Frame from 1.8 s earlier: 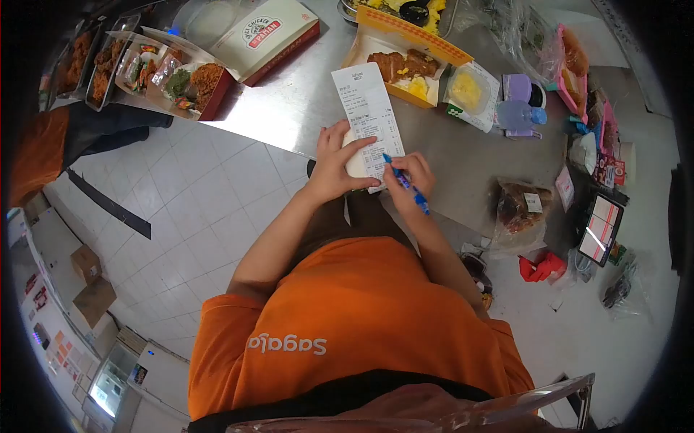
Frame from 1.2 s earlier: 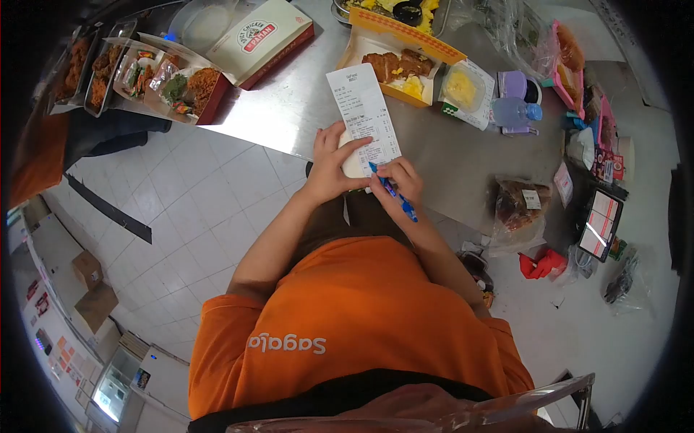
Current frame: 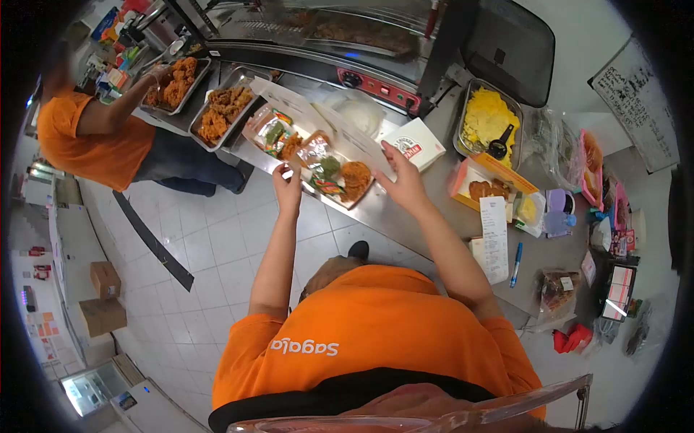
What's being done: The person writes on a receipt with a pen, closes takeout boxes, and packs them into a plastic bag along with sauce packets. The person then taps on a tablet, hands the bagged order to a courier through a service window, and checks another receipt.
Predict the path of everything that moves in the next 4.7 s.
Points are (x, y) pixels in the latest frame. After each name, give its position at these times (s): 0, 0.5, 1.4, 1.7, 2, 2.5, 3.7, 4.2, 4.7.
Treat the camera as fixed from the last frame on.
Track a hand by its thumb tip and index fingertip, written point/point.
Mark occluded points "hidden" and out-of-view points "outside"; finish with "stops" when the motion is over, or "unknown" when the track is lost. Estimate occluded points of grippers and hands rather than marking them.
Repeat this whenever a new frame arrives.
cream and red takeout box: (336, 170) (379, 200) (399, 212) (397, 207) (398, 207) (399, 209) (399, 218) stops
left hand: (298, 169)/(285, 165) (342, 208)/(333, 198) (368, 183)/(372, 182) (368, 173)/(365, 175) (368, 173)/(365, 173) (365, 196)/(372, 184) (376, 243)/(377, 193) (378, 204)/(377, 189) (379, 190)/(371, 194)
right hand: (378, 169)/(382, 147) (433, 211)/(423, 193) (440, 218)/(452, 199) (410, 238)/(410, 232) (406, 241)/(406, 236) (430, 225)/(440, 203) (416, 243)/(437, 213) (431, 220)/(438, 210) (432, 217)/(432, 211)

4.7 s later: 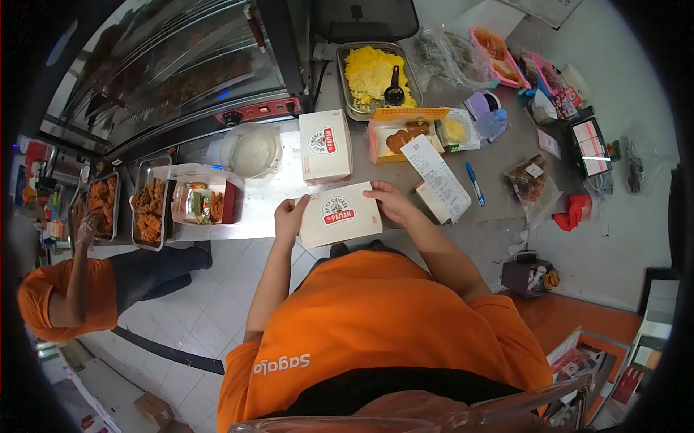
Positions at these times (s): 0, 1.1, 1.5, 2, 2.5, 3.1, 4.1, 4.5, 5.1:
cream and red takeout box: (339, 214) (340, 212) (341, 205) (343, 208) (358, 198) stops
cream and red takeout box: (204, 201) (204, 201) (204, 201) (204, 201) (200, 199) (237, 209) (249, 209) stops
left hand: (305, 199)/(301, 206) (320, 244)/(318, 201) (320, 240)/(325, 201) (332, 242)/(333, 210) (244, 218)/(225, 207) (199, 228)/(177, 213) (245, 240)/(213, 214) (238, 247)/(225, 212) (240, 239)/(226, 214)
right hand: (364, 193)/(362, 188) (358, 244)/(337, 209) (364, 224)/(336, 216) (360, 234)/(343, 225) (335, 209)/(328, 200) (274, 195)/(248, 196) (270, 219)/(259, 178) (270, 220)/(246, 200) (270, 221)/(248, 213)

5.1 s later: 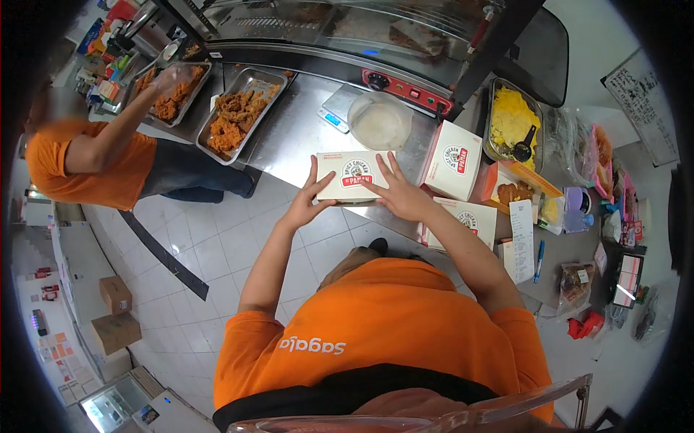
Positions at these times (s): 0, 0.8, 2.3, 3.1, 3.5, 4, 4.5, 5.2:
cream and red takeout box: (461, 225) (461, 225) (461, 225) (461, 225) (461, 225) (465, 226) (463, 225) (454, 239)
cream and red takeout box: (354, 176) (377, 176) (374, 180) (381, 175) (389, 196) (383, 189) stops
left hand: (337, 205)/(336, 173) (377, 203)/(374, 168) (396, 202)/(381, 171) (401, 210)/(384, 175) (400, 219)/(382, 181) (455, 252)/(469, 209) (457, 252)/(478, 222) (443, 269)/(464, 240)
right hand: (377, 204)/(361, 185) (578, 234)/(580, 232) (586, 237)/(593, 238) (408, 207)/(427, 182) (429, 213)/(449, 196) (469, 254)/(484, 240) (467, 253)/(494, 245) (471, 266)/(477, 254)

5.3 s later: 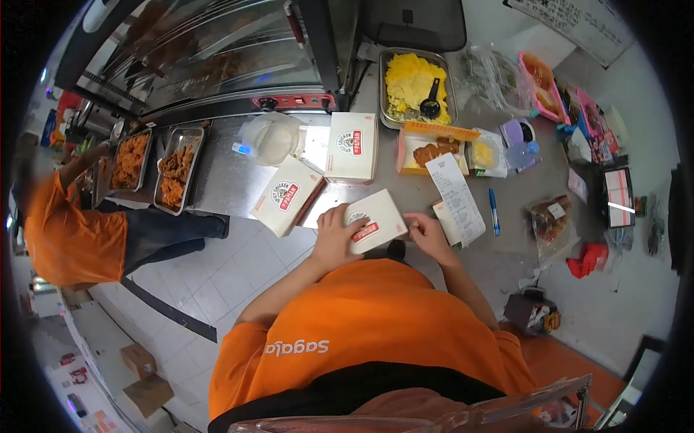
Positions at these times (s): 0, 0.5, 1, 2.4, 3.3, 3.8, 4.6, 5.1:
cream and red takeout box: (371, 221) (285, 179) (278, 189) stops
cream and red takeout box: (352, 146) (353, 148) (364, 187) (368, 194) (370, 201) stops
left hand: (362, 253)/(366, 218) (297, 203)/(272, 179) (372, 207)/(363, 175) (331, 186)/(325, 178) (337, 227)/(327, 208) (330, 224)/(326, 200) (359, 242)/(357, 203) (361, 236)/(355, 202)
right hand: (408, 229)/(408, 215) (369, 187)/(372, 182) (372, 236)/(369, 230) (379, 207)/(380, 197) (415, 193)/(408, 177) (406, 200)/(398, 184) (394, 231)/(393, 192) (395, 231)/(383, 212)

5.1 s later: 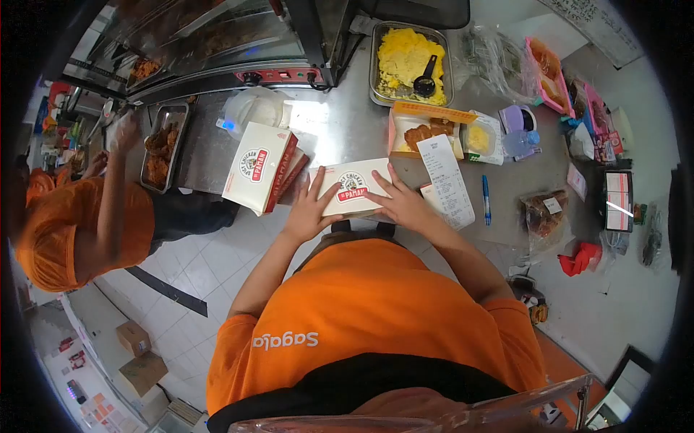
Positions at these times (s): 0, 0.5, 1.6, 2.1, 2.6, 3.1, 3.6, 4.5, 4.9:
long printed receipt: (447, 180) (447, 180) (447, 180) (447, 180) (447, 180) (447, 180) (447, 180) (447, 180) (435, 163)
cream and red takeout box: (259, 167) (259, 167) (259, 167) (259, 167) (259, 165) (262, 174) (359, 165) (358, 164) (353, 162)
cream and red takeout box: (292, 175) (292, 175) (292, 175) (292, 175) (290, 175) (299, 178) (351, 212) (347, 185) (344, 179)
cream and red takeout box: (352, 187) (362, 176) (362, 167) (358, 186) (349, 175) (349, 175) (350, 187) (351, 203) (347, 191)
left hand: (342, 218)/(336, 183) (369, 203)/(355, 169) (372, 194)/(357, 159) (364, 203)/(338, 172) (241, 192)/(231, 199) (239, 208)/(240, 200) (293, 196)/(303, 199) (321, 176)/(312, 148) unknown
right hand: (378, 215)/(366, 194) (501, 158)/(520, 155) (428, 189)/(441, 152) (375, 184)/(389, 164) (300, 159)/(312, 133) (278, 153)/(298, 136) (381, 129)/(379, 125) (398, 176)/(409, 154) (427, 205)/(459, 170)

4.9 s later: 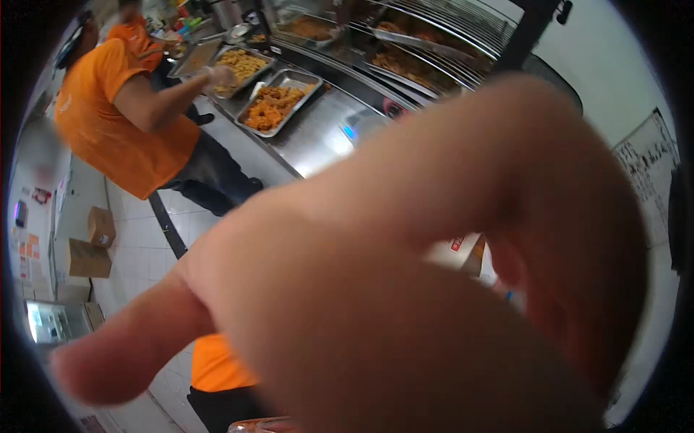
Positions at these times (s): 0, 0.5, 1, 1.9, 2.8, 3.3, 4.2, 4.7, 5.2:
long printed receipt: (496, 262) (508, 227) (466, 236) (464, 233) hidden hidden hidden hidden hidden
small cream carton: hidden (488, 253) (442, 233) (459, 242) hidden hidden hidden hidden hidden
clear bag of brown sauce packets: hidden hidden hidden (539, 342) (567, 295) stops
left hand: (111, 377)/outside (357, 303)/(445, 412) (402, 173)/(432, 310) (501, 342)/(512, 328) (542, 323)/(544, 319) (549, 386)/(550, 385) outside outside outside
right hand: (467, 291)/(503, 276) (491, 252)/(523, 234) (482, 248)/(500, 236) (522, 359)/(544, 351) (555, 416)/(555, 417) outside outside stops

